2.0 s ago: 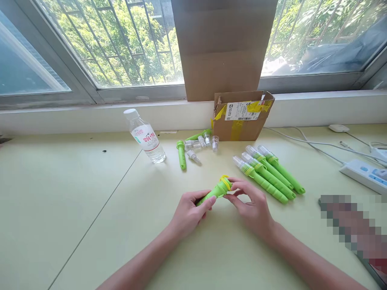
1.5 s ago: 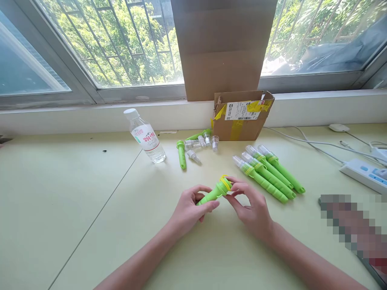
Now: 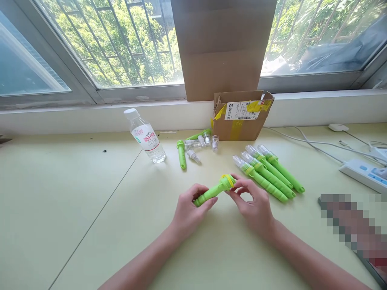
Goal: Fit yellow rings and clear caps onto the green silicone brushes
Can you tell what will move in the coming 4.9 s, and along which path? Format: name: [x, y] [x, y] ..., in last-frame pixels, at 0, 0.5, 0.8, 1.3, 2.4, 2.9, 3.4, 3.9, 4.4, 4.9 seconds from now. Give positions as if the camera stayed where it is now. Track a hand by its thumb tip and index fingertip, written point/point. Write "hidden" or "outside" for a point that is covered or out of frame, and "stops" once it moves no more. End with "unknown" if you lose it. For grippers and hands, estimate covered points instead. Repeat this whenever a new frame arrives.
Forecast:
left hand: [216, 199]/[210, 198] [216, 196]/[210, 201] [215, 194]/[209, 202] [215, 199]/[209, 197] [216, 199]/[206, 197] [218, 197]/[209, 200] [215, 193]/[211, 201] [213, 191]/[209, 203] [219, 199]/[209, 202] [216, 196]/[208, 204]

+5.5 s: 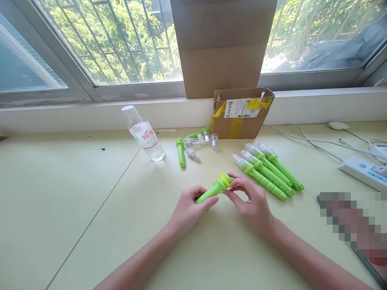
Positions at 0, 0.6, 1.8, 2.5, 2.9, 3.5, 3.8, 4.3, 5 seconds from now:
green silicone brush: [212, 192] [213, 194] [214, 192] [212, 194] [212, 195] [210, 199] [210, 201] [211, 198] [211, 196]
left hand: [218, 197]/[210, 204] [214, 192]/[212, 207] [215, 192]/[213, 198] [218, 198]/[210, 204] [217, 195]/[216, 207] [216, 193]/[215, 210] [213, 191]/[217, 209] [219, 198]/[212, 205] [220, 199]/[214, 207]

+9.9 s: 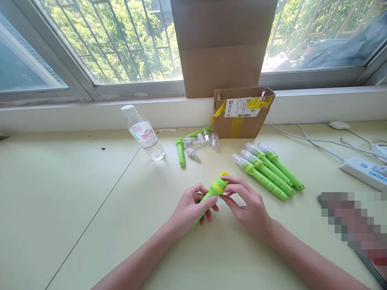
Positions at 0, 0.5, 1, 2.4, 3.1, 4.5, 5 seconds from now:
left hand: [219, 196]/[209, 200] [217, 194]/[217, 202] [222, 203]/[211, 201] [218, 194]/[212, 203] [218, 197]/[213, 198] [220, 198]/[210, 202] [216, 193]/[221, 200]

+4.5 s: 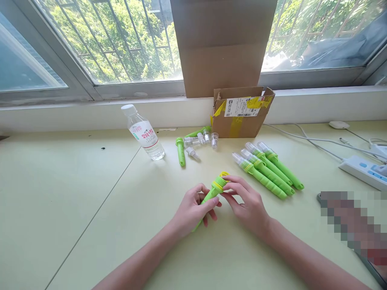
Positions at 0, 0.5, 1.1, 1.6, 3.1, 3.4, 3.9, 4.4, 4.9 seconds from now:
green silicone brush: [210, 200] [209, 201] [204, 197] [197, 189] [195, 188] [195, 188] [196, 188] [200, 186] [201, 190]
yellow ring: [217, 186] [217, 186] [210, 179] [198, 171] [196, 170] [196, 171] [197, 172] [204, 175] [205, 178]
white nozzle insert with red dot: [193, 153] [193, 153] [193, 153] [193, 153] [193, 153] [191, 158] [203, 152] [209, 159] [211, 162]
left hand: [220, 197]/[210, 201] [216, 192]/[220, 199] [209, 185]/[212, 193] [201, 179]/[202, 185] [197, 178]/[200, 186] [197, 179]/[200, 186] [199, 179]/[201, 185] [204, 183]/[205, 190] [206, 186]/[207, 192]
right hand: [228, 192]/[223, 192] [227, 192]/[223, 193] [228, 190]/[226, 191] [228, 186]/[224, 186] [201, 171]/[196, 165] [201, 171]/[196, 166] [212, 155]/[208, 149] [215, 144]/[214, 150] [213, 149]/[214, 158]

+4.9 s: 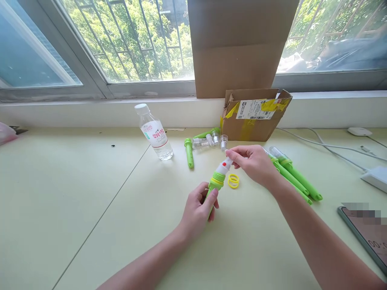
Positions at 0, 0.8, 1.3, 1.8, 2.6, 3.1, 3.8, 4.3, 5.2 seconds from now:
green silicone brush: [212, 194] [216, 197] [211, 192] [209, 191] [209, 191] [211, 191] [214, 198] [213, 202] [216, 199]
yellow ring: [216, 182] [222, 188] [215, 182] [212, 181] [212, 181] [215, 182] [221, 188] [220, 187] [223, 189]
white nozzle insert with red dot: [224, 166] [231, 175] [221, 164] [215, 163] [216, 163] [221, 164] [228, 174] [227, 173] [231, 175]
clear plastic cap: [224, 142] [224, 142] [224, 142] [224, 142] [222, 148] [241, 144] [229, 172] [228, 170] [231, 173]
left hand: [218, 190]/[217, 197] [223, 196]/[221, 203] [218, 191]/[214, 199] [215, 189]/[212, 197] [216, 189]/[212, 197] [218, 190]/[215, 198] [224, 196]/[218, 204] [223, 193]/[219, 204] [224, 197]/[218, 211]
right hand: [226, 152]/[226, 161] [224, 165]/[238, 175] [230, 144]/[224, 161] [220, 154]/[218, 150] [226, 152]/[222, 147] [248, 135]/[246, 132] [221, 165]/[229, 164] [229, 165]/[223, 159] [223, 168]/[221, 169]

